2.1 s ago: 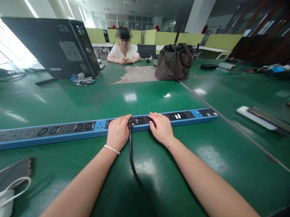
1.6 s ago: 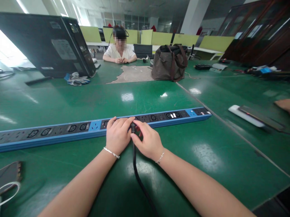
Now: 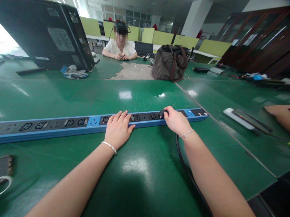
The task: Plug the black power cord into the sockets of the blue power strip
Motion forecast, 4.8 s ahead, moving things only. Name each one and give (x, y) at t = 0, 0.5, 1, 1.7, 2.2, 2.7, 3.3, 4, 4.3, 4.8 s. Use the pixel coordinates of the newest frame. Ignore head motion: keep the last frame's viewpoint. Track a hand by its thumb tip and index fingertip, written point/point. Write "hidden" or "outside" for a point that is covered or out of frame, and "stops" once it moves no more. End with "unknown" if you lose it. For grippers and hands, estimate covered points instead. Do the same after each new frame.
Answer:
black power cord with plug: (180, 154) (178, 157) (176, 158) (178, 158) (186, 158) (193, 159) (199, 159) (199, 157) (202, 156) (204, 157)
right hand: (165, 113)/(164, 111) (163, 116)/(163, 112) (163, 117)/(163, 112) (162, 116)/(161, 112) (185, 108)/(183, 97) unknown

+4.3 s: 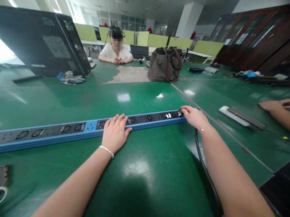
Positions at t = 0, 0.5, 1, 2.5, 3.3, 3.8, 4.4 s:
black power cord with plug: (200, 156) (201, 156) (204, 154) (194, 151) (193, 146) (194, 149) (194, 149)
right hand: (183, 110)/(180, 109) (183, 110)/(180, 109) (183, 109)/(180, 109) (181, 112)/(179, 109) (181, 112)/(178, 109) (181, 111)/(184, 114) (181, 112)/(184, 115)

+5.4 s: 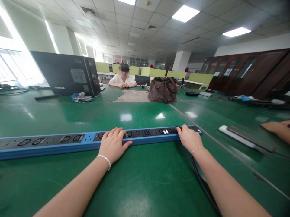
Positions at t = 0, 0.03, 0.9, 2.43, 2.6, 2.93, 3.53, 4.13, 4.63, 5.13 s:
black power cord with plug: (197, 172) (197, 173) (210, 173) (215, 173) (211, 175) (213, 172) (213, 172) (206, 175) (207, 177) (202, 176)
right hand: (179, 128)/(182, 132) (178, 128)/(182, 132) (193, 124)/(193, 130) (182, 129)/(185, 132) (182, 128)/(185, 131) (182, 127)/(184, 131) (182, 127)/(185, 132) (184, 128)/(188, 133) (188, 124)/(188, 131) (179, 126)/(182, 133)

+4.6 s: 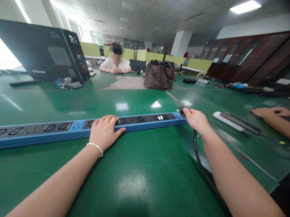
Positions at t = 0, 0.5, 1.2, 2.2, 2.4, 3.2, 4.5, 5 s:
black power cord with plug: (198, 158) (193, 157) (194, 158) (189, 157) (189, 158) (192, 157) (167, 161) (176, 163)
right hand: (184, 110)/(184, 118) (175, 112)/(177, 119) (171, 113)/(175, 119) (172, 114)/(177, 120) (173, 114)/(177, 120) (174, 113)/(177, 120) (149, 116)/(152, 121) (153, 123)/(153, 125)

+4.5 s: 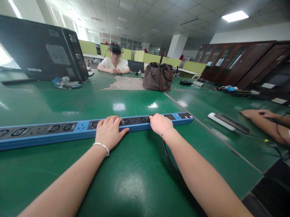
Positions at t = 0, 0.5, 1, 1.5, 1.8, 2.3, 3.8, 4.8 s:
black power cord with plug: (169, 159) (177, 160) (172, 162) (168, 162) (172, 160) (164, 161) (126, 164) (110, 165)
right hand: (151, 117)/(153, 121) (154, 124)/(154, 125) (151, 121)/(151, 122) (153, 116)/(153, 124) (157, 113)/(156, 121) (149, 114)/(147, 122) (119, 122)/(114, 140) (112, 141)/(115, 149)

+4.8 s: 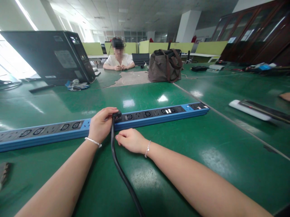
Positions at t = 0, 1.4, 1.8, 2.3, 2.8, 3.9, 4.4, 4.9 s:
black power cord with plug: (115, 160) (121, 160) (121, 162) (103, 159) (40, 171) (64, 170) (65, 170) (67, 171)
left hand: (113, 117)/(118, 112) (120, 120)/(121, 118) (120, 120)/(122, 117) (100, 110)/(95, 105) (75, 120)/(72, 115) (87, 126)/(87, 121) stops
right hand: (116, 137)/(120, 145) (134, 120)/(134, 113) (132, 122)/(133, 114) stops

